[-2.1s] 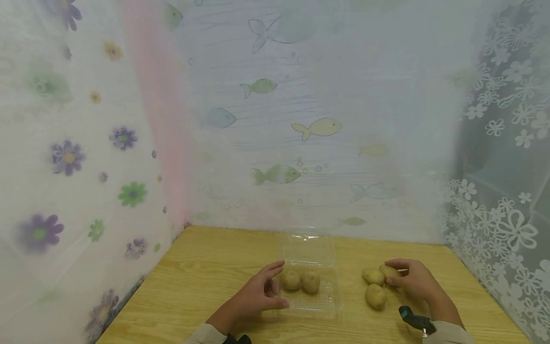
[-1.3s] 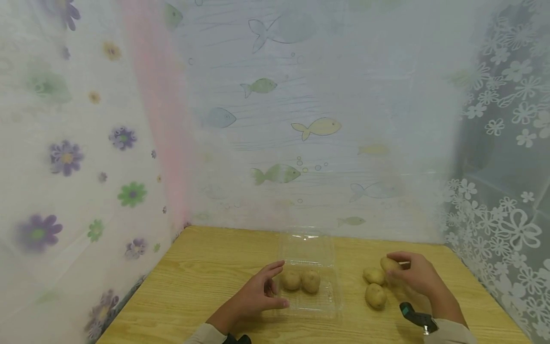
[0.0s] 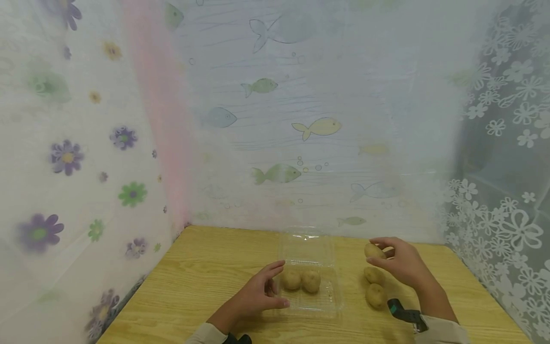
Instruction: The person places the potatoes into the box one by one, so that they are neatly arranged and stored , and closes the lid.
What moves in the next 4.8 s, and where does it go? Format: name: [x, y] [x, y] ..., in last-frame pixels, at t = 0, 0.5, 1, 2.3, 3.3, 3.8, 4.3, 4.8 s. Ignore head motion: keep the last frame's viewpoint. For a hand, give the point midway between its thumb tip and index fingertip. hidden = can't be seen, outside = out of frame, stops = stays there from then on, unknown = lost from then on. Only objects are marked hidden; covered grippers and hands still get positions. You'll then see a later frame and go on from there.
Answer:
small yellow potato: [374, 252] [364, 253] [356, 253] [333, 261] [326, 269] stops
right hand: [364, 250] [355, 250] [347, 252] [327, 262] [320, 268] stops

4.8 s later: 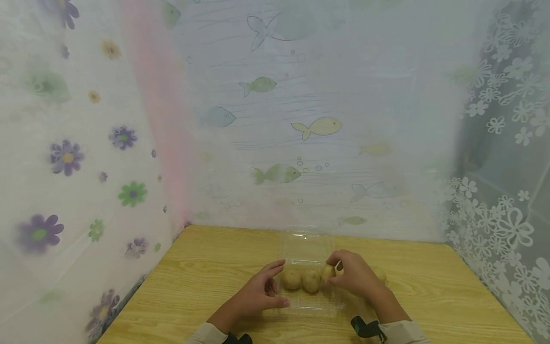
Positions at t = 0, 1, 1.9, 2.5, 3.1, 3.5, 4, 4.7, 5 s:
right hand: [323, 274] [322, 276] [322, 276] [321, 276] [322, 274] [328, 269] [346, 271] [362, 277] [365, 279]

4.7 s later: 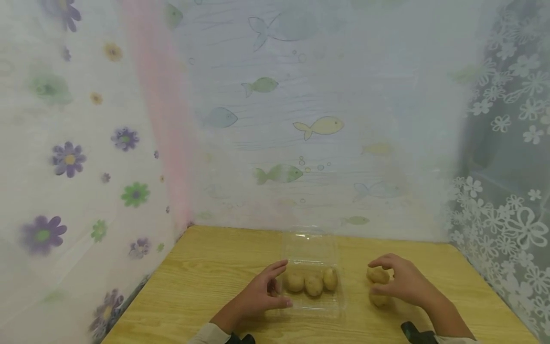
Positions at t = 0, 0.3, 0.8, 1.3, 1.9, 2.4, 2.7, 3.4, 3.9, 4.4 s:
round yellow potato: [379, 296] [379, 296] [379, 294] [384, 299] [384, 300] [382, 296] [382, 292] [371, 285] [350, 269] [329, 275]
right hand: [365, 278] [369, 279] [374, 288] [380, 297] [378, 298] [376, 295] [374, 291] [364, 282] [342, 268] [322, 275]

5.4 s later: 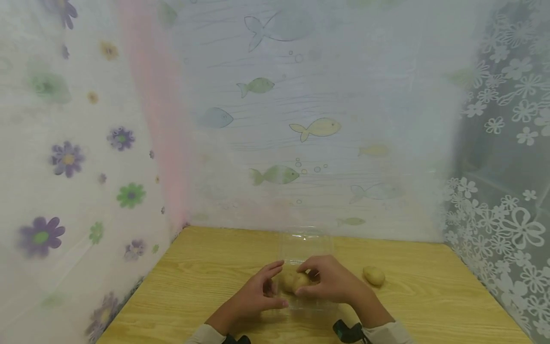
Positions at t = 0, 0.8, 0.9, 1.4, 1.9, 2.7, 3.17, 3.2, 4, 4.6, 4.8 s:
round yellow potato: [301, 283] [295, 289] [295, 289] [293, 291] [292, 293] stops
right hand: [294, 282] [287, 290] [287, 290] [285, 292] [284, 290] [283, 293] stops

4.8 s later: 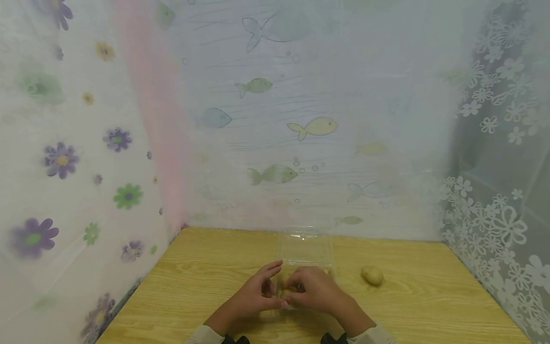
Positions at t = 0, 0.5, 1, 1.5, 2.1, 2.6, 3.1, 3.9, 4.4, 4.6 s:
right hand: [282, 295] [281, 295] [281, 295] [281, 294] [287, 289] [297, 277] [312, 264] [334, 255] [350, 254] [356, 256]

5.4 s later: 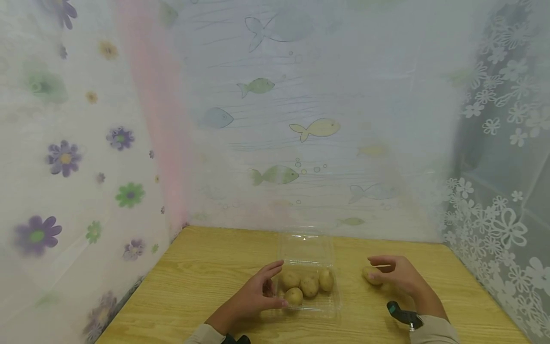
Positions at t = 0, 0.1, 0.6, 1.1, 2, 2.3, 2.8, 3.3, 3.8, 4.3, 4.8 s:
oval yellow potato: [371, 275] [371, 275] [373, 276] [373, 276] [370, 275] [363, 273] [350, 274] [337, 279] [325, 286] [321, 290] [318, 294]
right hand: [366, 266] [367, 268] [368, 271] [370, 272] [367, 273] [359, 270] [348, 271] [336, 278] [325, 285] [321, 288] [317, 293]

